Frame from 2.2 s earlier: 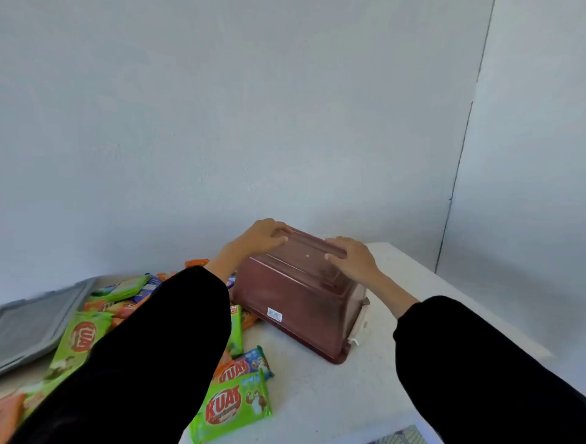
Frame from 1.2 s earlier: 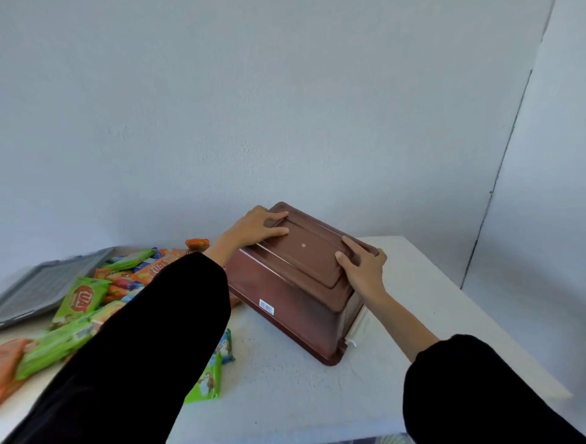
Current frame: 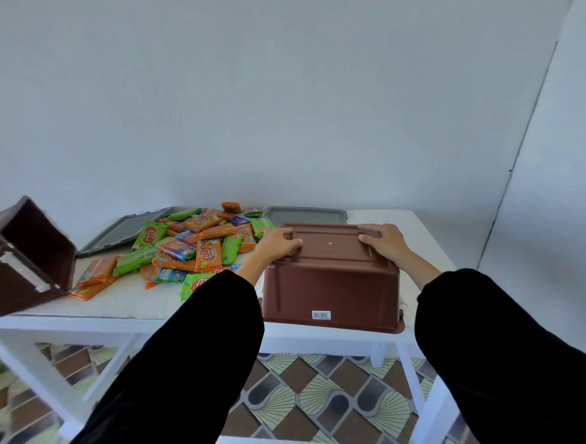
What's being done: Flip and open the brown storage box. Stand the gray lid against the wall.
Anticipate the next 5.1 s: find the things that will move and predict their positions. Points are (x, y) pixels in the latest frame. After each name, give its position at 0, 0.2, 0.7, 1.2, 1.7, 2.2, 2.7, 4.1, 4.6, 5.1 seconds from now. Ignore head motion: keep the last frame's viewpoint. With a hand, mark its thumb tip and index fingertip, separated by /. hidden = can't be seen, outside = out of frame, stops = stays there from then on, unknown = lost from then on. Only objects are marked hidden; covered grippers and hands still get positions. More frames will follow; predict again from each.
brown storage box: (331, 276) (330, 276) (330, 268) (334, 233) (342, 263) (343, 264) (344, 242) (326, 291) stops
gray box lid: (306, 216) (306, 216) (306, 216) (306, 216) (306, 216) (306, 216) (306, 216) (306, 216) (307, 229) (308, 234)
left hand: (301, 239)/(295, 235) (291, 235)/(295, 233) (296, 300)/(276, 263) (299, 227)/(283, 200) (290, 203)/(296, 218) (284, 258)/(261, 226) (292, 237)/(272, 208) (296, 184)/(296, 184) (286, 210)/(281, 208) (290, 212)/(278, 207)
right hand: (359, 236)/(358, 228) (366, 237)/(360, 228) (365, 310)/(389, 266) (374, 241)/(377, 213) (381, 202)/(383, 212) (393, 264)/(423, 228) (393, 244)/(412, 210) (350, 192)/(346, 185) (328, 209)/(328, 201) (322, 222)/(331, 207)

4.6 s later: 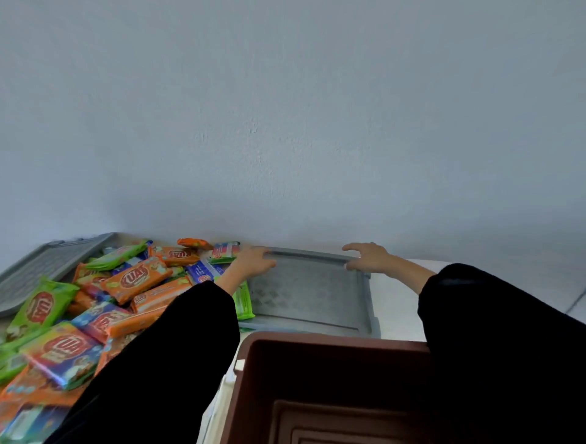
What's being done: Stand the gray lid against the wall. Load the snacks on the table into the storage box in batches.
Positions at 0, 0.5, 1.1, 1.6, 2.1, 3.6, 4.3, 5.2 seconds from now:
gray box lid: (307, 291) (308, 296) (346, 236) (352, 224) stops
rainbow snack pack: (62, 352) (62, 352) (62, 352) hidden hidden (48, 358) (64, 361) (173, 279)
orange snack pack: (137, 320) (137, 320) (137, 320) (137, 320) (137, 320) (136, 319) (144, 321) (254, 254)
left hand: (275, 262)/(268, 252) (282, 262)/(265, 248) (317, 226)/(303, 191) (328, 218)/(307, 175) (317, 213)/(301, 177) (35, 368)/(10, 325) (63, 385)/(65, 330) (178, 311)/(186, 247)
right hand: (342, 267)/(342, 248) (331, 282)/(345, 253) (384, 218)/(395, 182) (391, 212)/(403, 177) (391, 205)/(399, 174) (127, 339)/(122, 314) (135, 340)/(120, 319) (239, 287)/(220, 239)

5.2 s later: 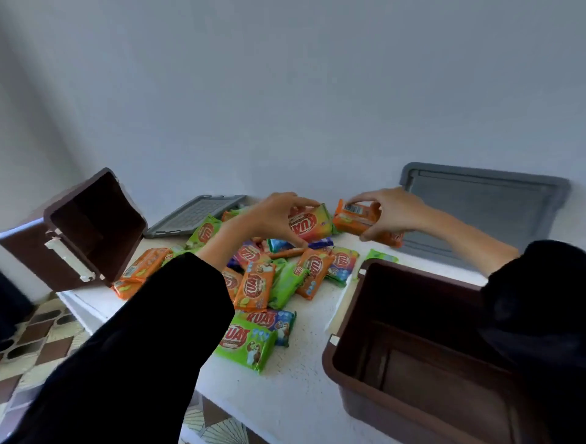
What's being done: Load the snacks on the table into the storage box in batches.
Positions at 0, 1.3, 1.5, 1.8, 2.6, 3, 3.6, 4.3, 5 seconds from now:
rainbow snack pack: (307, 224) (424, 355) (416, 351) (413, 349) (413, 349) (413, 349) (413, 349) (413, 349) hidden
orange snack pack: (364, 222) (471, 370) (487, 376) (495, 373) (495, 373) (495, 373) (495, 373) (495, 373) hidden
orange snack pack: (255, 287) (255, 287) (255, 287) (255, 286) (257, 286) (250, 288) (242, 272) (387, 272) (421, 349)
green snack pack: (244, 341) hidden hidden hidden (243, 338) (254, 346) (253, 329) (497, 294) (480, 365)
left hand: (310, 246)/(319, 202) (417, 367)/(446, 335) (436, 365)/(452, 333) (393, 258)/(401, 241) (257, 282)/(249, 260) (253, 292)/(258, 263) (247, 289)/(258, 253) (375, 297)/(423, 260) (406, 359)/(460, 336)
right hand: (356, 240)/(344, 201) (491, 379)/(467, 336) (486, 376)/(461, 335) (456, 322)/(443, 269) (234, 358)/(249, 307) (251, 362)/(252, 310) (242, 351)/(237, 298) (482, 339)/(471, 257) (499, 387)/(478, 334)

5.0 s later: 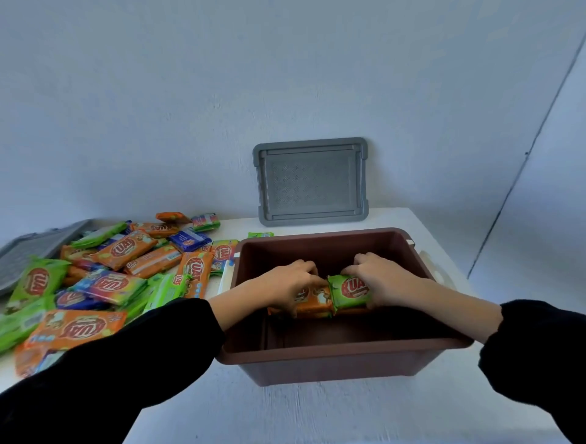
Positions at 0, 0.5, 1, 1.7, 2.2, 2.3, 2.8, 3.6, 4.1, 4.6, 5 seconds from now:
green snack pack: (168, 291) (168, 291) (168, 291) (172, 291) (156, 275) (166, 252) (286, 228) (309, 288) (309, 289) (300, 289) (299, 292)
orange snack pack: (195, 271) (195, 271) (195, 271) (198, 278) (204, 252) (217, 227) (340, 210) (356, 283) (346, 287) (354, 282) (360, 290)
left hand: (297, 313)/(329, 276) (306, 274)/(312, 251) (167, 225)/(163, 214) (184, 292)/(157, 268) (174, 276)/(146, 247) (180, 256)/(156, 223) (296, 239)/(304, 196) (314, 300)/(331, 266) (297, 307)/(324, 264) (315, 301)/(324, 264) (243, 219)/(243, 206)
right hand: (360, 301)/(340, 269) (337, 275)/(322, 248) (205, 214)/(189, 190) (206, 280)/(175, 267) (217, 256)/(191, 239) (227, 239)/(205, 217) (333, 228)/(326, 196) (362, 292)/(344, 258) (351, 292)/(334, 271) (344, 290)/(328, 262) (275, 227)/(260, 196)

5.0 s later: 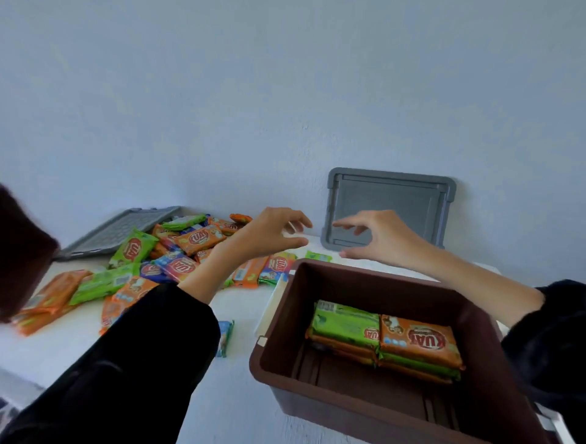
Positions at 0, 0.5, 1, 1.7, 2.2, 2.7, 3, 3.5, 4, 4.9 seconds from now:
rainbow snack pack: (179, 267) (179, 267) (190, 271) (194, 275) (220, 237) (332, 263) (353, 307) (357, 321) (357, 318) (346, 317)
blue snack pack: (253, 244) (253, 244) (249, 242) (265, 251) (291, 225) (410, 270) (435, 331) (416, 334) (411, 333) hidden
left hand: (307, 240)/(311, 227) (197, 242)/(182, 227) (208, 265)/(186, 247) (197, 290)/(207, 263) (232, 251)/(237, 220) (343, 283)/(360, 247) (366, 333)/(388, 290) (370, 341)/(387, 296) (368, 341)/(382, 303) (178, 263)/(180, 250)
right hand: (338, 255)/(330, 220) (242, 227)/(240, 206) (242, 249)/(242, 238) (249, 255)/(249, 239) (275, 230)/(272, 205) (395, 281)/(374, 236) (427, 350)/(394, 293) (410, 344)/(389, 303) (402, 342)/(389, 305) (233, 240)/(223, 216)

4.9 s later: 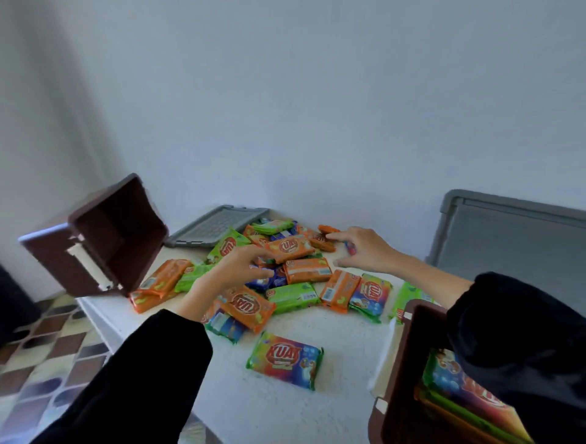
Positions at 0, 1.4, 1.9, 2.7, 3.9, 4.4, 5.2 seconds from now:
orange snack pack: (244, 306) (246, 309) (305, 260) (505, 391) (478, 380) stops
green snack pack: (292, 297) (293, 304) (375, 249) outside (585, 430) (585, 430) hidden
left hand: (273, 274)/(275, 259) (250, 326)/(261, 293) (313, 283)/(320, 249) (525, 432)/(543, 375) (547, 395)/(540, 362) (386, 245)/(382, 235) (350, 284)/(350, 272)
right hand: (333, 260)/(323, 232) (293, 318)/(272, 288) (368, 266)/(354, 222) outside/(585, 387) (568, 397)/(546, 348) (427, 263)/(422, 236) (374, 316)/(367, 271)

